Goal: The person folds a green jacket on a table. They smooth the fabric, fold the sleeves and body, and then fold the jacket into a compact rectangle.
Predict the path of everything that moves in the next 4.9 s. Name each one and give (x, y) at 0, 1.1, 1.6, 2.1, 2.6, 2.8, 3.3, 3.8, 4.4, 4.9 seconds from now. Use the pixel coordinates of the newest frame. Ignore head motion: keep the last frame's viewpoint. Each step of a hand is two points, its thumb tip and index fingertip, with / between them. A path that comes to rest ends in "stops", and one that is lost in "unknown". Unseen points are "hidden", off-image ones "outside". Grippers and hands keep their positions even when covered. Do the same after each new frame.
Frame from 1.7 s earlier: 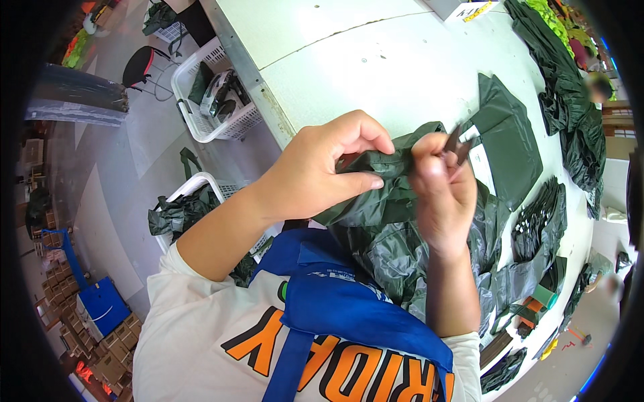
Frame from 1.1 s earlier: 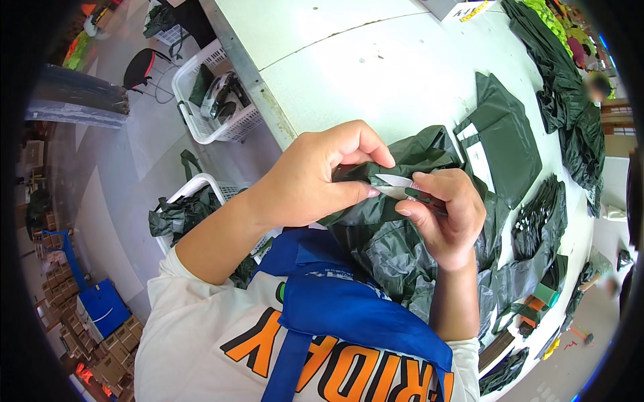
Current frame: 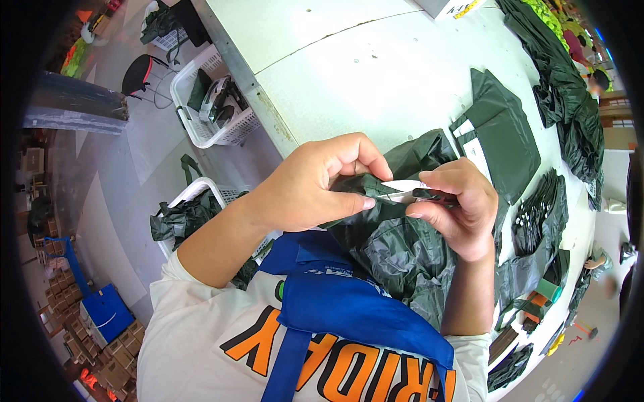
dark green rain jacket: (402, 246) (426, 205) (426, 226) (426, 228) (434, 239) (442, 239) (436, 218) (412, 195) (437, 239) (430, 245)
small thread snips: (421, 194) (384, 156) (512, 130) (459, 238) (528, 224) (560, 219) (564, 233) (502, 303) (457, 352) (462, 330)
left hand: (371, 208)/(382, 175) (264, 106)/(268, 88) (414, 220)/(414, 172) (431, 158)/(442, 180) (446, 97)/(464, 111) (454, 190)/(458, 153) (454, 114)/(454, 106) (395, 155)/(381, 148) (428, 180)/(424, 172) (364, 111)/(365, 108)
right hand: (405, 215)/(427, 183) (382, 161)/(388, 144) (502, 130)/(481, 126) (420, 224)/(454, 223) (504, 217)/(509, 210) (551, 225)/(554, 218) (561, 232)/(563, 212) (501, 295)/(502, 288) (458, 349)/(461, 346) (458, 322)/(460, 322)

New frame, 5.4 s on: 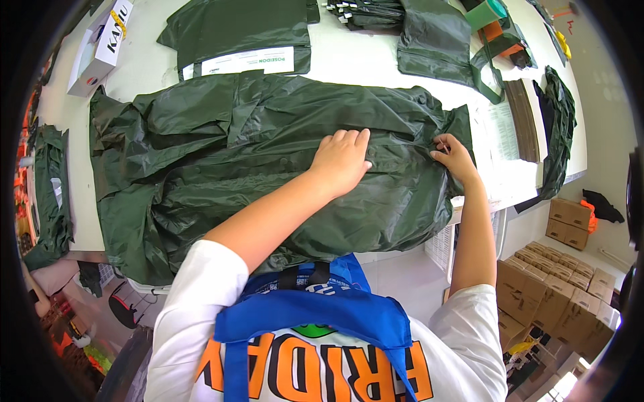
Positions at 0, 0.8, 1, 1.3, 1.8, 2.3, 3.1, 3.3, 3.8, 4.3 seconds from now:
dark green rain jacket: (287, 166) (299, 165) (286, 159) (289, 167) (281, 166) (280, 165) (246, 166) (247, 163) (257, 158) (259, 157)
small thread snips: (445, 149) (443, 138) (444, 135) (474, 144) (360, 149) (356, 143) (367, 146) (368, 148) (348, 101) (349, 78)
left hand: (367, 161)/(367, 135) (363, 154)/(357, 150) (364, 152)/(357, 148) (279, 171)/(275, 159) (260, 158)/(256, 153) (261, 159)/(252, 157) (195, 165)/(194, 159) (198, 159)/(196, 154) (194, 161)/(192, 156) (189, 163)/(185, 157)
right hand: (432, 153)/(435, 143) (432, 150)/(437, 148) (431, 146)/(440, 146) (472, 140)/(477, 145) (357, 157)/(359, 149) (355, 158)/(365, 150) (366, 160)/(372, 155) (366, 162)/(373, 157) (347, 109)/(354, 104) (341, 94)/(350, 90)

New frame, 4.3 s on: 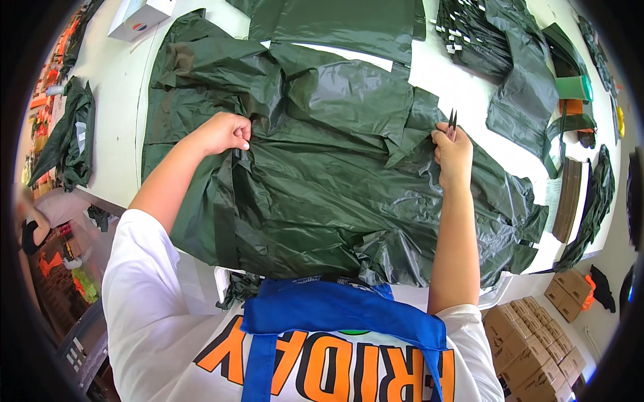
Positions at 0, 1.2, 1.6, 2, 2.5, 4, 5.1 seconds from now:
dark green rain jacket: (327, 166) (319, 158) (313, 155) (353, 171) (302, 181) (263, 216) (271, 167)
small thread snips: (452, 126) (457, 111) (441, 108) (498, 135) (488, 137) stops
left hand: (246, 149)/(242, 141) (349, 127)/(356, 89) (231, 128)/(211, 92) (213, 209)/(219, 181) (282, 118)/(275, 83) (141, 233)/(142, 239) (83, 135)/(91, 123)
right hand: (432, 131)/(438, 127) (437, 114)/(441, 105) (427, 111)/(428, 101) (490, 134)/(499, 127) (292, 147)/(295, 94) (504, 273)/(499, 269) (559, 288)/(561, 271)

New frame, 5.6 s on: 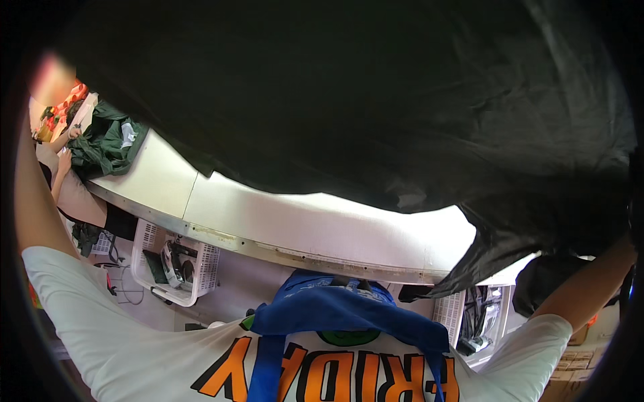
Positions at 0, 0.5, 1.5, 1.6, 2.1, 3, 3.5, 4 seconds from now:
dark green rain jacket: (353, 142) (365, 109) (342, 172) (340, 166) (366, 177) (392, 196) (382, 205) (389, 190)

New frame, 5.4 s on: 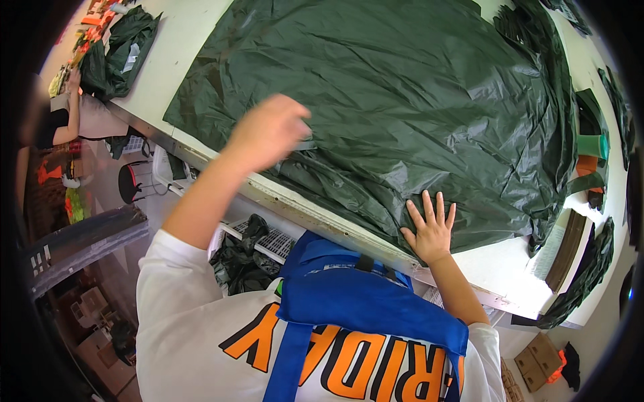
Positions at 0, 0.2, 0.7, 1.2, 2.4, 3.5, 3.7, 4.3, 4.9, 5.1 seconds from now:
dark green rain jacket: (387, 116) (383, 119) (380, 121) (375, 117) (366, 123) (406, 115) (392, 118) (344, 124) (344, 117) (318, 111)
left hand: (299, 128)/(293, 121) (305, 150)/(304, 137) (258, 145)/(257, 149) (256, 98)/(261, 109) (194, 147)/(189, 147) (352, 140)/(364, 113) (366, 160)/(374, 130) (241, 152)/(227, 125) (202, 144)/(202, 139) (160, 123)/(165, 110)
right hand: (404, 229)/(409, 203) (405, 229)/(410, 202) (420, 216)/(437, 192) (420, 216)/(432, 192) (456, 271)/(451, 260) (521, 232)/(520, 242) (524, 226)/(529, 224) (475, 197)/(485, 180) unknown

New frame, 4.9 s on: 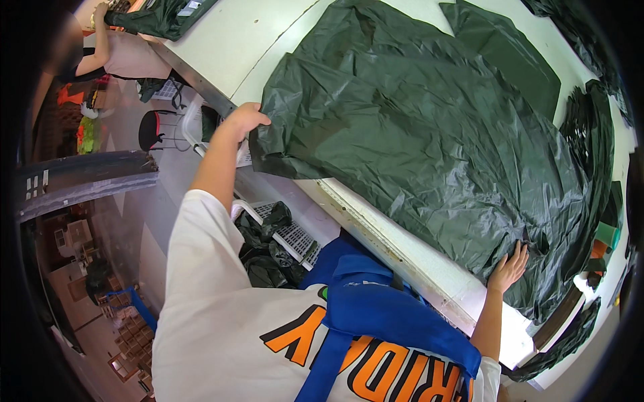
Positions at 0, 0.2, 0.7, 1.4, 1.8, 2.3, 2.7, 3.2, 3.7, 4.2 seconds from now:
dark green rain jacket: (428, 146) (427, 140) (432, 148) (465, 166) (472, 175) (457, 174) (477, 173) (489, 186) (471, 151) (472, 156)
left hand: (267, 120)/(265, 113) (232, 81)/(242, 68) (253, 96)/(255, 96) (412, 142)/(427, 118) (432, 183)/(435, 177) (415, 132)/(417, 125) (478, 275)/(481, 274) (460, 266)/(464, 267) (461, 281)/(461, 276) (456, 276)/(460, 272)

